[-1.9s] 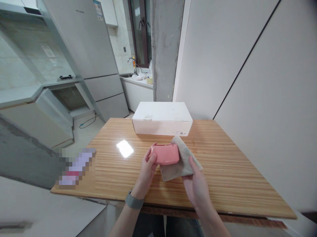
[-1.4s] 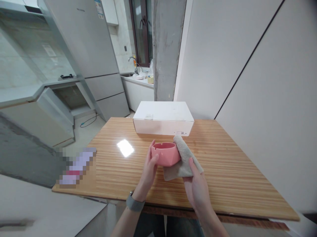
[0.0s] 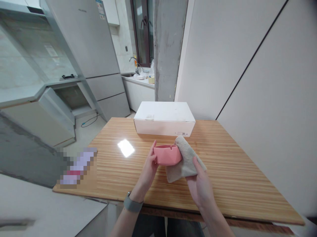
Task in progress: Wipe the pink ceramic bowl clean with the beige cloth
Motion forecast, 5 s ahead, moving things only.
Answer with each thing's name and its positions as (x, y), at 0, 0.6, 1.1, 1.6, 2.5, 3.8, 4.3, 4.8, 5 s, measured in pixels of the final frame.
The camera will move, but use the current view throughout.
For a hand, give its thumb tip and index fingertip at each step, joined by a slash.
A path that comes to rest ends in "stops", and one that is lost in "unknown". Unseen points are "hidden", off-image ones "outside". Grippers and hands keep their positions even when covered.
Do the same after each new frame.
pink ceramic bowl: (167, 155) (169, 158) (166, 157) (164, 156) (161, 159) (162, 152) (162, 155) (165, 162) (167, 162)
folded beige cloth: (186, 163) (188, 162) (186, 160) (178, 156) (170, 153) (179, 170) (186, 164) (186, 155) (187, 154)
left hand: (156, 153)/(156, 142) (167, 164)/(160, 145) (169, 164)/(158, 146) (158, 153)/(168, 150) (160, 158)/(169, 152) (168, 160)/(161, 147) (173, 166)/(152, 145) (173, 180)/(155, 146) (176, 182)/(156, 146)
right hand: (195, 154)/(189, 150) (195, 155)/(189, 150) (195, 156)/(189, 150) (178, 163)/(177, 154) (171, 161)/(170, 146) (189, 164)/(180, 157) (198, 158)/(189, 151) (193, 149)/(185, 145) (192, 151)/(185, 147)

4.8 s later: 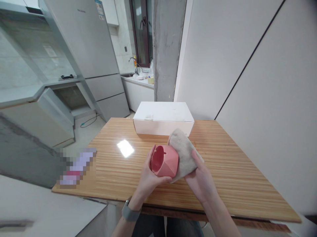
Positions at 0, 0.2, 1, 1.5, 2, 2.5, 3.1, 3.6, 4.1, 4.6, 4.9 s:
pink ceramic bowl: (164, 161) (166, 162) (170, 158) (169, 154) (163, 153) (155, 152) (166, 153) (177, 149) (173, 147) (173, 145) (192, 144)
folded beige cloth: (185, 155) (185, 154) (176, 179) (177, 180) (178, 176) (178, 174) (179, 179) (182, 178) stops
left hand: (172, 179)/(154, 146) (175, 181)/(155, 146) (177, 174)/(157, 142) (178, 169)/(159, 140) (171, 165)/(153, 139) (163, 162)/(146, 140) (172, 165)/(159, 138) (183, 162)/(172, 135) (179, 160)/(167, 134) (166, 144)/(162, 133) (161, 142)/(159, 136)
right hand: (191, 149)/(184, 145) (190, 151)/(183, 146) (182, 159)/(173, 155) (186, 165)/(179, 161) (192, 168)/(184, 162) (183, 177)/(189, 170) (184, 169)/(188, 156) (177, 165)/(180, 138) (173, 160)/(176, 138) (171, 155)/(178, 137) (190, 153)/(198, 137)

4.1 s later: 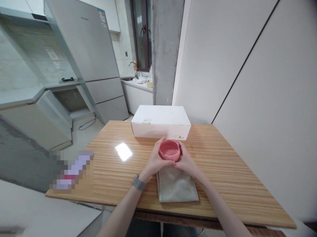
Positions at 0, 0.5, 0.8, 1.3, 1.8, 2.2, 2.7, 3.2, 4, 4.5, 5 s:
pink ceramic bowl: (169, 151) (169, 149) (188, 148) (198, 147) (196, 148) stops
folded beige cloth: (177, 184) (177, 184) (177, 184) (177, 184) (177, 184) (177, 184) (176, 182) (176, 181) (208, 178) (210, 180) (210, 180)
left hand: (175, 163)/(164, 137) (163, 147)/(159, 136) (158, 145)/(156, 140) (159, 147)/(158, 143) (158, 147)/(159, 145) (154, 147)/(155, 145) (150, 145)/(151, 144) (150, 146)/(151, 144) (150, 147)/(151, 145) (152, 158)/(154, 156) (163, 176)/(165, 181)
right hand: (169, 163)/(173, 142) (168, 159)/(175, 140) (186, 156)/(194, 140) (196, 154)/(203, 141) (194, 156)/(201, 142) (209, 155)/(211, 150) (188, 175)/(191, 175) (190, 180)/(185, 175) (221, 178)/(217, 170) (218, 179)/(214, 175) (163, 181)/(159, 172)

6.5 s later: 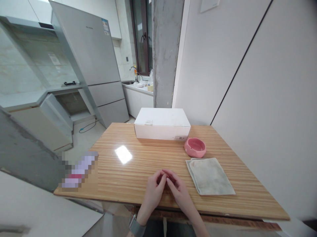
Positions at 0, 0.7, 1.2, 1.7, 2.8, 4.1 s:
pink ceramic bowl: (195, 147) (195, 147) (195, 147) (195, 147) (195, 147) (118, 141)
left hand: (166, 174)/(169, 179) (166, 174)/(169, 179) (166, 174)/(169, 179) (166, 175)/(169, 180) (165, 173)/(167, 178) (146, 176)/(151, 180)
right hand: (167, 178)/(163, 171) (167, 178)/(163, 171) (167, 178)/(163, 171) (167, 178)/(163, 171) (191, 152)/(196, 140) (113, 151)/(123, 134)

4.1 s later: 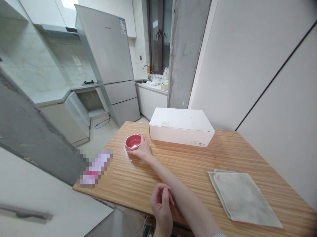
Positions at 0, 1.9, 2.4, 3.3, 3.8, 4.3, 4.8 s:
folded beige cloth: (243, 196) hidden (202, 186) (124, 170) stops
left hand: (164, 187)/(169, 192) (168, 184)/(170, 188) (184, 181)/(176, 167) (118, 166)/(118, 159) (190, 183)/(193, 190) (189, 183)/(191, 190) (189, 183)/(191, 189)

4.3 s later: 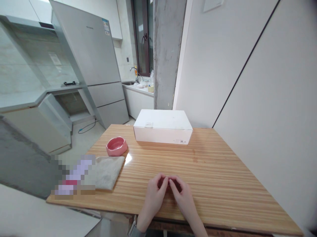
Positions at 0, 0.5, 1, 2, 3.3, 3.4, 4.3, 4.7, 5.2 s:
pink ceramic bowl: (117, 146) (117, 146) (117, 146) (117, 146) (117, 146) (117, 145) (167, 153) stops
right hand: (169, 179)/(165, 178) (169, 180)/(165, 178) (169, 180)/(164, 178) (171, 180)/(166, 179) (172, 181)/(169, 181) (172, 181)/(169, 181) (170, 164)/(174, 149) stops

